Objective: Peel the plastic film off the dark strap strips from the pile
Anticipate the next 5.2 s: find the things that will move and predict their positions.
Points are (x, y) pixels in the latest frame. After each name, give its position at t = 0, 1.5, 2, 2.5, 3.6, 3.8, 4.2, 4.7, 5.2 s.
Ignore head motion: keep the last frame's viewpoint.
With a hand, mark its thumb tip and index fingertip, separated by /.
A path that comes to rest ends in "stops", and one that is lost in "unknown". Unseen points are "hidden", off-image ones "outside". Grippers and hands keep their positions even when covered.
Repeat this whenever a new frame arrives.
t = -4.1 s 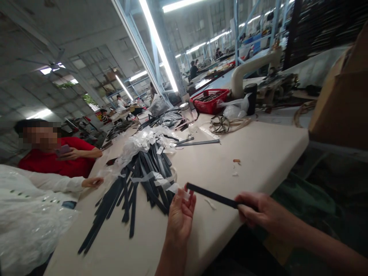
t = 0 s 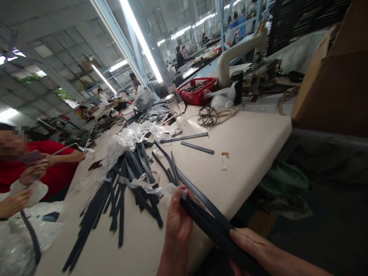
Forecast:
bunch of dark strap strips: (214, 226) (207, 232) (200, 227) (205, 229) (196, 201) (198, 197) (200, 188) (204, 189) (213, 185)
clear plastic film sleeve: (161, 191) (157, 195) (158, 196) (163, 198) (174, 214) (178, 218) (180, 219) (182, 219) (178, 217)
left hand: (178, 192)/(179, 188) (177, 197)/(175, 195) (177, 196)/(177, 195) (185, 198)/(187, 199) (212, 226)/(215, 225) (218, 232)/(220, 230) (216, 226)/(218, 220) (215, 222)/(218, 217) (204, 214)/(207, 211)

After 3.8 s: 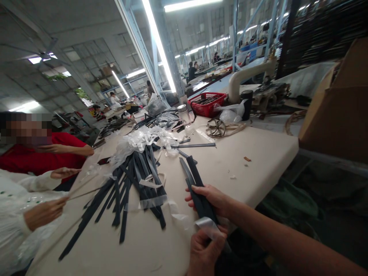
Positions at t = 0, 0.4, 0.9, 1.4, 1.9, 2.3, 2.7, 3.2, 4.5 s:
bunch of dark strap strips: (202, 203) (206, 193) (210, 195) (219, 192) (223, 224) (227, 200) (228, 202) (247, 224) (256, 236)
clear plastic film sleeve: (183, 219) (185, 221) (187, 220) (184, 218) (184, 214) (197, 220) (197, 227) (184, 199) (192, 189)
left hand: (222, 236)/(224, 236) (220, 232)/(221, 227) (220, 227)/(222, 224) (209, 218)/(212, 217) (204, 212)/(206, 211) (237, 236)/(239, 237) (232, 234)/(232, 233) (192, 198)/(193, 198) (214, 207)/(214, 209)
right hand: (191, 186)/(187, 191) (194, 186)/(194, 189) (197, 187)/(202, 191) (205, 182)/(204, 186) (219, 225)/(219, 234) (222, 204)/(213, 211) (220, 197)/(212, 202) (233, 232)/(234, 243) (244, 240)/(252, 254)

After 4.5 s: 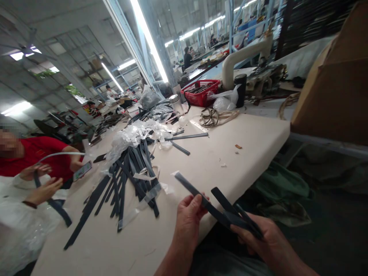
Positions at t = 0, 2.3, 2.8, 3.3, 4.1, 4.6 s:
bunch of dark strap strips: (241, 219) hidden hidden (246, 224) (265, 232) (252, 229)
dark strap strip: (206, 204) (202, 208) (200, 200) (200, 194) (196, 194) (172, 199)
clear plastic film sleeve: (181, 179) (182, 187) (176, 175) (181, 176) (182, 179) (175, 211)
left hand: (201, 195)/(203, 196) (243, 240)/(248, 240) (238, 233)/(243, 233) (232, 225)/(236, 226) (195, 190)/(199, 185) (165, 167)/(168, 162)

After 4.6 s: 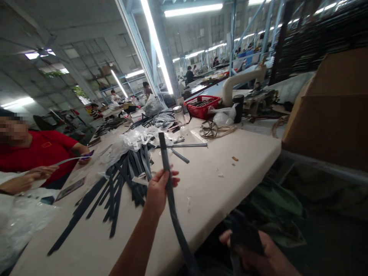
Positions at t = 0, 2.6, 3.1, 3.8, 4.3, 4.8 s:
bunch of dark strap strips: (246, 236) hidden hidden (219, 169) (218, 173) (231, 167)
whitish plastic film scrap: (141, 180) (141, 180) (141, 180) (148, 180) (153, 193) (169, 166)
dark strap strip: hidden hidden hidden (209, 169) (209, 174) (220, 164)
left hand: (167, 171)/(169, 167) outside (142, 200)/(145, 191) (157, 170)/(152, 171) (157, 207)/(152, 211) (170, 157)/(165, 169)

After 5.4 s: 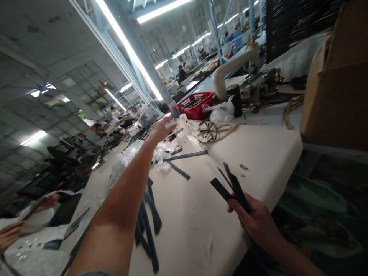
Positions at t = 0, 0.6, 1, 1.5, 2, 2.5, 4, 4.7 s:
bunch of dark strap strips: (236, 194) (226, 198) (229, 194) (195, 207) (183, 213) (179, 214) (226, 219) (233, 264)
whitish plastic film scrap: (189, 129) (191, 138) stops
clear plastic film sleeve: (162, 163) (160, 162) (159, 175) (161, 202) (170, 230) (178, 252) (170, 234) (189, 224)
dark strap strip: (221, 189) (214, 195) (216, 192) (179, 210) (165, 217) (162, 229) (201, 224) (212, 253)
left hand: (175, 125)/(172, 120) (167, 168)/(165, 170) (158, 196)/(163, 195) (159, 229)/(162, 226) (177, 248)/(180, 257) (177, 246)/(176, 258) (173, 238)/(177, 235) (197, 244)/(197, 243)
right hand: (229, 198)/(229, 204) (223, 203)/(228, 213) (223, 198)/(227, 207) (181, 214)/(181, 219) (168, 221)/(173, 222) (166, 228)/(173, 223) (211, 230)/(214, 231) (232, 268)/(221, 259)

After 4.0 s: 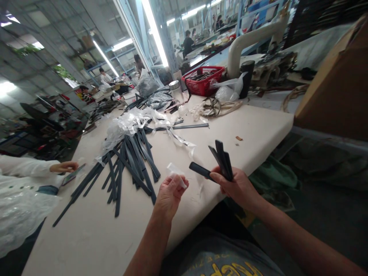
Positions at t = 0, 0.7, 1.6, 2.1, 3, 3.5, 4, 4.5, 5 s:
bunch of dark strap strips: (223, 167) (221, 196) (239, 219) (225, 209) hidden hidden (232, 211) outside (244, 225)
clear plastic film sleeve: (177, 172) (193, 168) (189, 171) (179, 172) (181, 172) (179, 170) (180, 170) (177, 174) (182, 175)
dark strap strip: (201, 170) (207, 189) (198, 198) (193, 195) (200, 198) (196, 189) (192, 184) (191, 196) (192, 186)
left hand: (179, 176)/(179, 178) (197, 181)/(195, 183) (205, 199)/(208, 201) (212, 211)/(219, 216) (213, 206)/(215, 210) (213, 206)/(214, 209) (214, 205)/(216, 209) (195, 193)/(195, 196) (190, 181)/(197, 179)
right hand: (210, 173)/(210, 176) (219, 198)/(212, 193) (226, 225)/(230, 244) (217, 219)/(218, 234) unknown

